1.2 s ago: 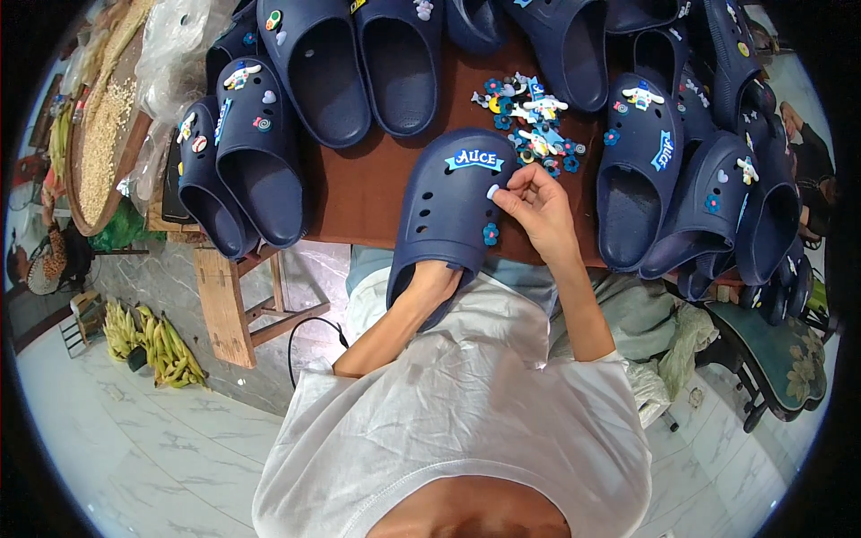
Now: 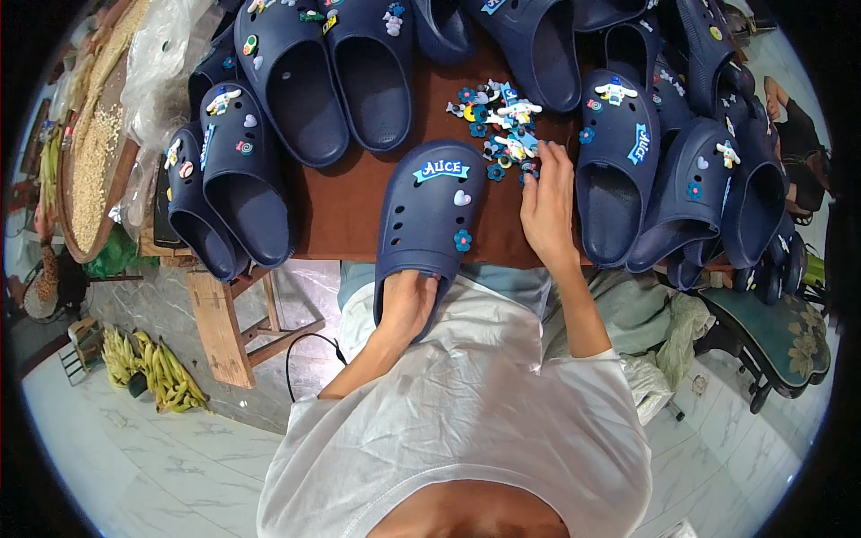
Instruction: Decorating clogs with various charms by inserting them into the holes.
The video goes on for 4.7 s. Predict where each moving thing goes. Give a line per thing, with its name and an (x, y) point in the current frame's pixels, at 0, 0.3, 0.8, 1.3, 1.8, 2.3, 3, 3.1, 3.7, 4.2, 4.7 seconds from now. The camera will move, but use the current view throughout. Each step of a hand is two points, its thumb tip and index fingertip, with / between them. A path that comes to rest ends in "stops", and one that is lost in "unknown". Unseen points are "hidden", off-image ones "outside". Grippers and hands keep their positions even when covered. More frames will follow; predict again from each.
navy clog with Alice banner: (425, 231) (426, 230) (427, 228) (433, 233) (412, 230) (415, 231) (420, 236) (417, 236) (418, 236) (420, 239) (432, 251)
lavender heart charm: (461, 198) (462, 197) (464, 197) (473, 202) hidden hidden hidden hidden (460, 235) (463, 240) (486, 258)
pale lavender figure charm: hidden hidden hidden hidden (426, 202) (443, 206) (435, 216) (432, 217) (395, 219) (401, 221) (431, 228)
left hand: (416, 254)/(418, 241) (418, 273)/(422, 257) (406, 270)/(419, 237) (392, 234)/(417, 210) (415, 239)/(435, 217) (438, 246)/(441, 222) (419, 250)/(435, 233) (417, 248)/(433, 231) (373, 252)/(394, 230) (378, 252)/(395, 230) (404, 253)/(418, 238)
right hand: (529, 174)/(540, 144) (526, 168)/(536, 142) (494, 157)/(490, 136) (506, 156)/(511, 150) (445, 222)/(437, 212) (459, 225)/(454, 216) (463, 256)/(442, 226) (459, 257)/(440, 229) (529, 184)/(527, 160) (515, 166)/(517, 151) (527, 164)/(527, 151)

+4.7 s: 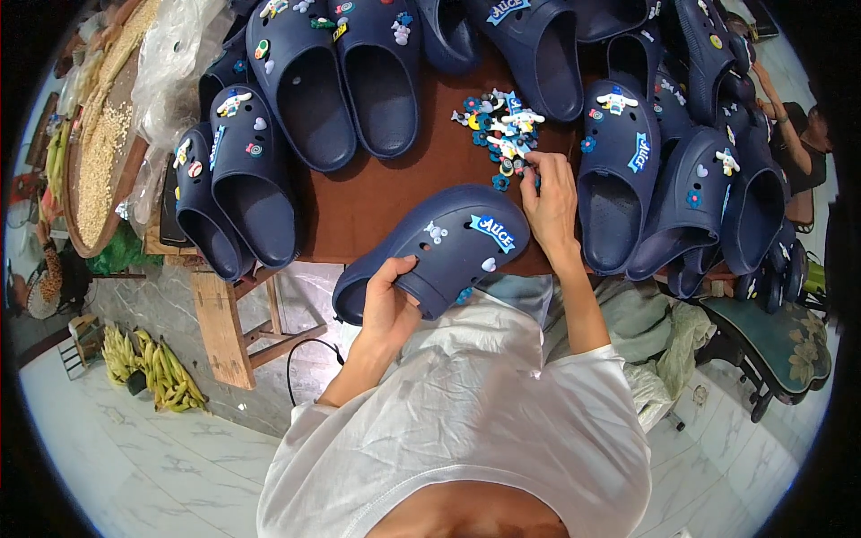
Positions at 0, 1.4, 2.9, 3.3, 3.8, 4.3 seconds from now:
navy clog with Alice banner: (436, 256) (450, 226) (456, 235) (455, 232) (404, 36) outside
lavender heart charm: (488, 264) hidden hidden hidden (461, 31) hidden
pale lavender figure charm: (435, 233) (479, 213) (475, 206) (471, 201) outside hidden
small round pink and teal charm: (519, 167) hidden (454, 227) (450, 218) (326, 8) hidden
left hand: (408, 257)/(422, 243) (441, 232)/(460, 236) (442, 225)/(450, 223) (472, 273)/(461, 231) (301, 68)/(318, 35) outside
right hand: (530, 172)/(530, 159) (472, 254)/(463, 239) (478, 263)/(468, 245) (521, 239)/(519, 226) (522, 218)/(515, 212) (508, 215)/(504, 213)

